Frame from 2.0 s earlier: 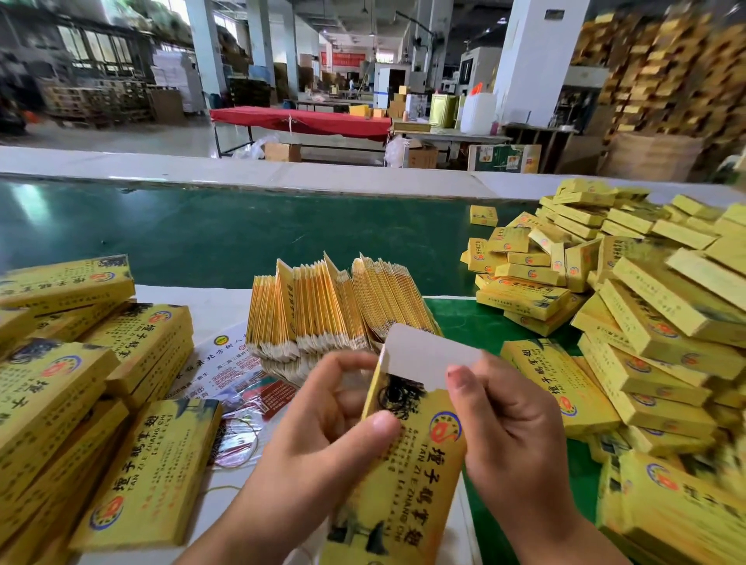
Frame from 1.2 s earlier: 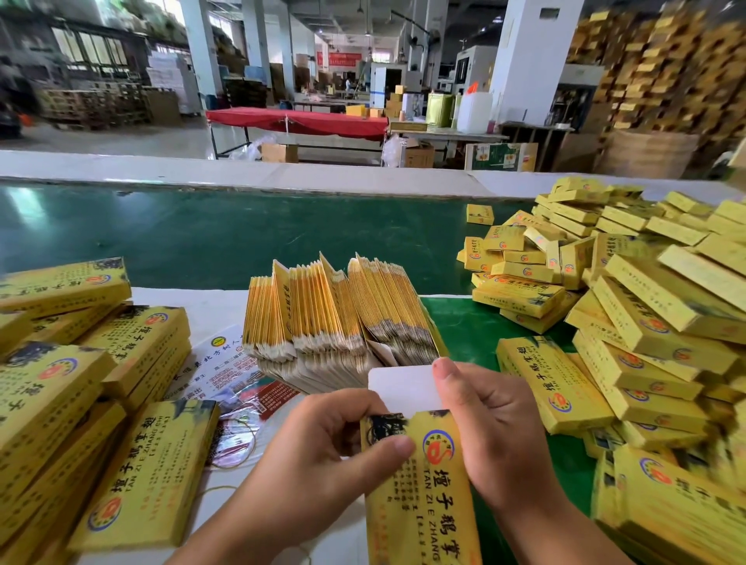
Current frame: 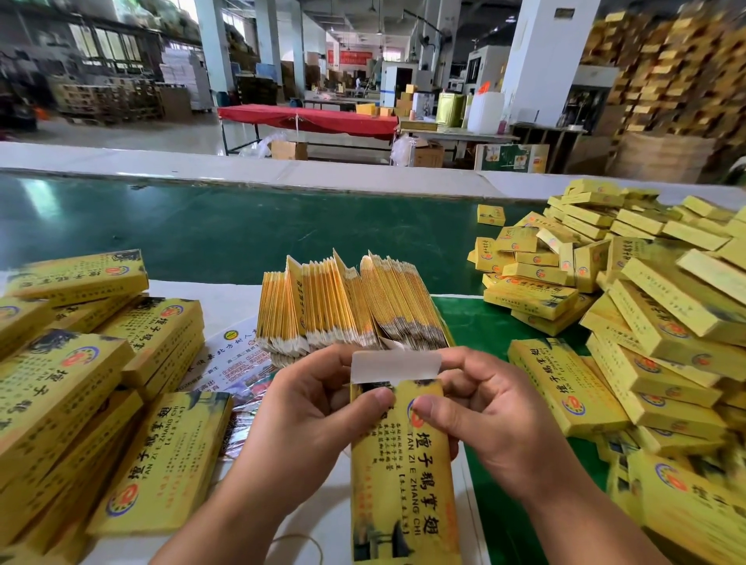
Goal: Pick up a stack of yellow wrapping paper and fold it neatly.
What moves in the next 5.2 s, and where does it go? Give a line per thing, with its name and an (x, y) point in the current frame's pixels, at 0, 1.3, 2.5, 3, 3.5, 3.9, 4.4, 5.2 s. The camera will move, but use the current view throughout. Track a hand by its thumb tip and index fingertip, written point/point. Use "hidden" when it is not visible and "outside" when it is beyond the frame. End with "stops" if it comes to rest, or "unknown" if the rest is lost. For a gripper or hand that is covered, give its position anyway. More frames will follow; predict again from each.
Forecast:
yellow printed paper box: (402, 466) (400, 431) (384, 414) (442, 382) (407, 386) (403, 398) (404, 398) (401, 408)
left hand: (395, 397)/(393, 367) (445, 432)/(391, 364) (407, 450)/(367, 361) (407, 491)/(400, 332) (388, 397)/(383, 381) (383, 395)/(365, 346) (372, 387)/(377, 341) (392, 400)/(391, 386)
right hand: (418, 397)/(407, 364) (431, 361)/(437, 383) (386, 414)/(378, 354) (471, 350)/(453, 357) (460, 351)/(430, 349) (430, 380)/(432, 345) (427, 380)/(435, 348) (415, 395)/(427, 400)

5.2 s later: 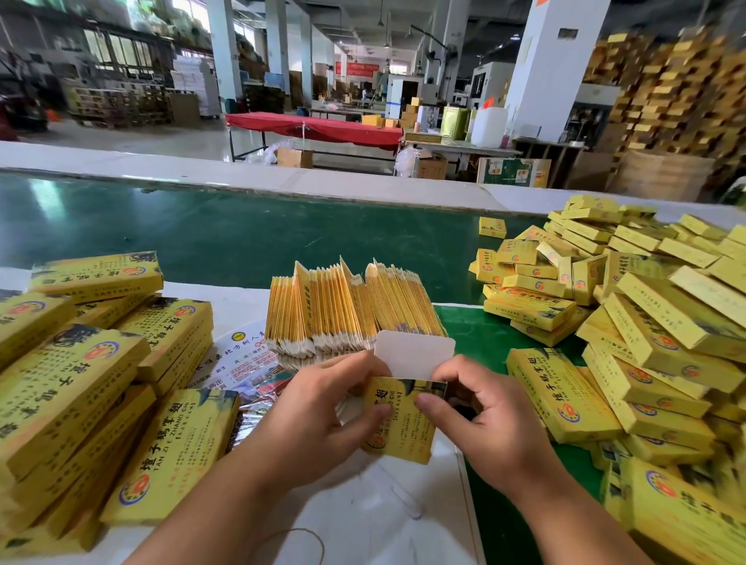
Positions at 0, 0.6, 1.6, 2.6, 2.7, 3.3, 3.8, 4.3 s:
yellow printed paper box: (402, 410) (399, 402) (401, 410) (409, 406) (404, 401) (404, 415) (408, 416) (440, 391)
left hand: (394, 401)/(393, 388) (387, 388)/(381, 319) (404, 382)/(381, 335) (433, 447)/(398, 359) (426, 433)/(387, 355) (417, 404)/(413, 340) (385, 360)/(409, 376) (415, 417)/(414, 394)
right hand: (416, 398)/(428, 403) (426, 386)/(441, 315) (424, 376)/(428, 374) (424, 374)/(409, 369) (420, 378)/(404, 361) (420, 387)/(407, 360) (416, 395)/(406, 360) (488, 350)/(478, 335)

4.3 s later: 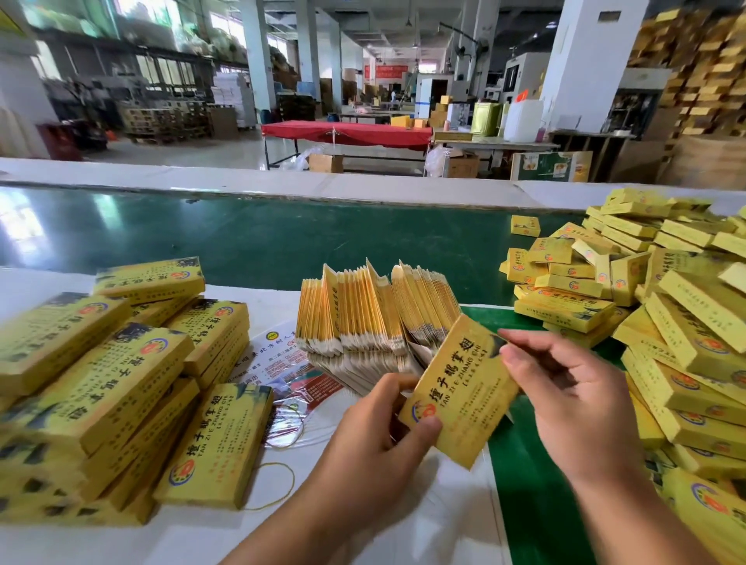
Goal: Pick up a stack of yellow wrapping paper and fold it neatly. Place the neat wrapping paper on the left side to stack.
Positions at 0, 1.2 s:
yellow printed paper box: (462, 390) (190, 463)
left hand: (439, 416)/(439, 393) (242, 539)/outside
right hand: (512, 351)/(502, 336) (451, 400)/(430, 400)

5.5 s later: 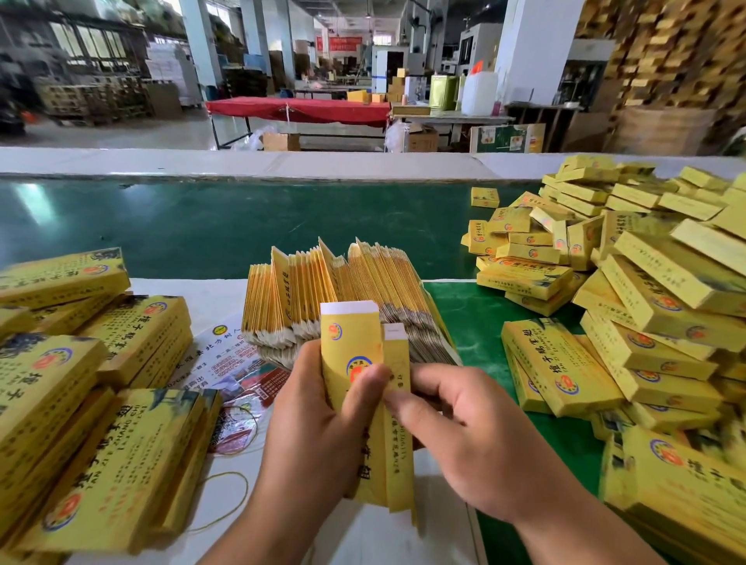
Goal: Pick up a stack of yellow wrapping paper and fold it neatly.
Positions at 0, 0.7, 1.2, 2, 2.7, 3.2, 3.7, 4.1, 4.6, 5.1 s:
yellow printed paper box: (367, 408) (380, 413) (400, 400) (374, 447) (416, 449) (417, 471) (392, 456) (393, 462) (398, 464) (392, 426)
left hand: (389, 354)/(364, 364) (339, 353)/(365, 362) (381, 366)/(375, 351) (379, 408)/(424, 400) (409, 406)/(386, 340) (406, 403)/(364, 431) (394, 394)/(384, 351) (381, 391)/(380, 372) (377, 373)/(382, 375) (436, 414)/(387, 352)
right hand: (382, 387)/(369, 404) (414, 351)/(420, 399) (426, 336)/(425, 384) (406, 383)/(412, 392) (448, 344)/(447, 392) (428, 357)/(447, 412) (406, 381)/(395, 352) (408, 380)/(395, 354) (417, 358)/(392, 366) (417, 356)/(407, 346)

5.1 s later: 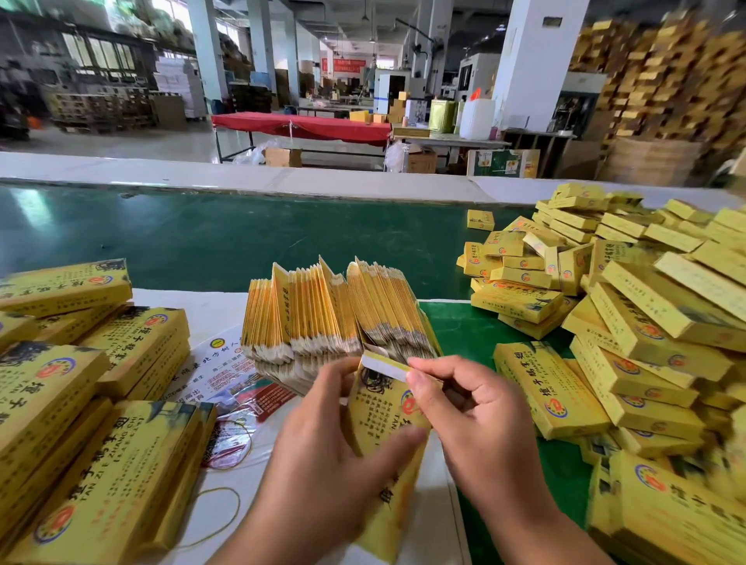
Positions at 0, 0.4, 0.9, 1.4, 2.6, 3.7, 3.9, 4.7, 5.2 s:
yellow printed paper box: (387, 445) (385, 419) (377, 417) (369, 422) (373, 393) (381, 409) (390, 415) (390, 416) (384, 420)
left hand: (430, 434)/(384, 372) (416, 470)/(388, 381) (406, 459)/(378, 382) (394, 446)/(365, 370) (374, 394)/(359, 372) (385, 413)/(373, 404) (392, 411)/(389, 399) (368, 400)/(362, 328) (349, 377)/(375, 370)
right hand: (412, 376)/(403, 367) (405, 376)/(402, 390) (394, 386)/(383, 386) (373, 408)/(363, 361) (416, 387)/(411, 347) (401, 407)/(396, 360) (407, 400)/(415, 402) (413, 389)/(409, 335) (408, 391)/(396, 357)

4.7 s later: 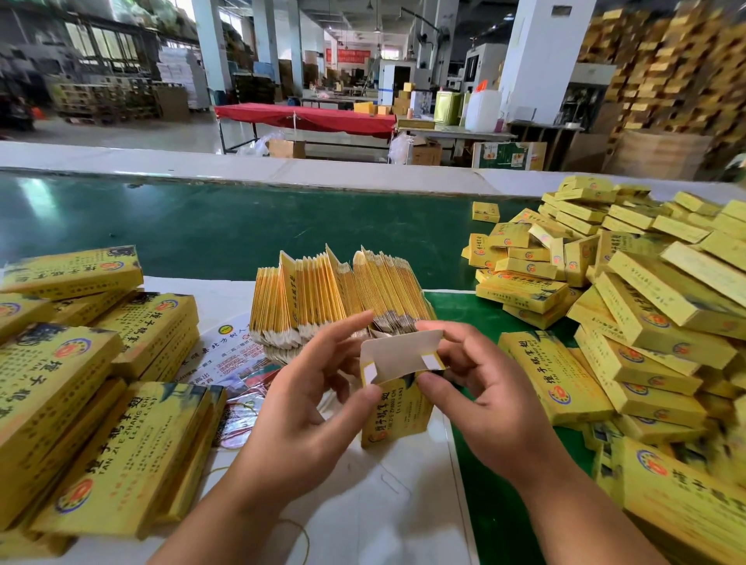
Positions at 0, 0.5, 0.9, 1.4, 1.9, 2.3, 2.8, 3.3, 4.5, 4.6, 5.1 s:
yellow printed paper box: (397, 398) (392, 402) (396, 401) (401, 402) (388, 394) (393, 393) (375, 391) (383, 413) (389, 414) (391, 416) (415, 377)
left hand: (376, 383)/(370, 312) (357, 360)/(383, 354) (384, 370)/(390, 365) (388, 368)/(388, 342) (425, 427)/(383, 351) (428, 430)/(392, 351) (397, 415)/(368, 339) (378, 365)/(394, 353) (362, 355)/(380, 375) (373, 362)/(385, 381) (366, 404)/(356, 397)
right hand: (420, 373)/(416, 321) (415, 375)/(404, 341) (420, 382)/(410, 356) (414, 372)/(410, 362) (395, 371)/(399, 371) (410, 362)/(408, 374) (375, 389)/(375, 356) (389, 376)/(379, 356) (389, 394)/(379, 354) (399, 380)/(389, 347) (486, 336)/(452, 320)

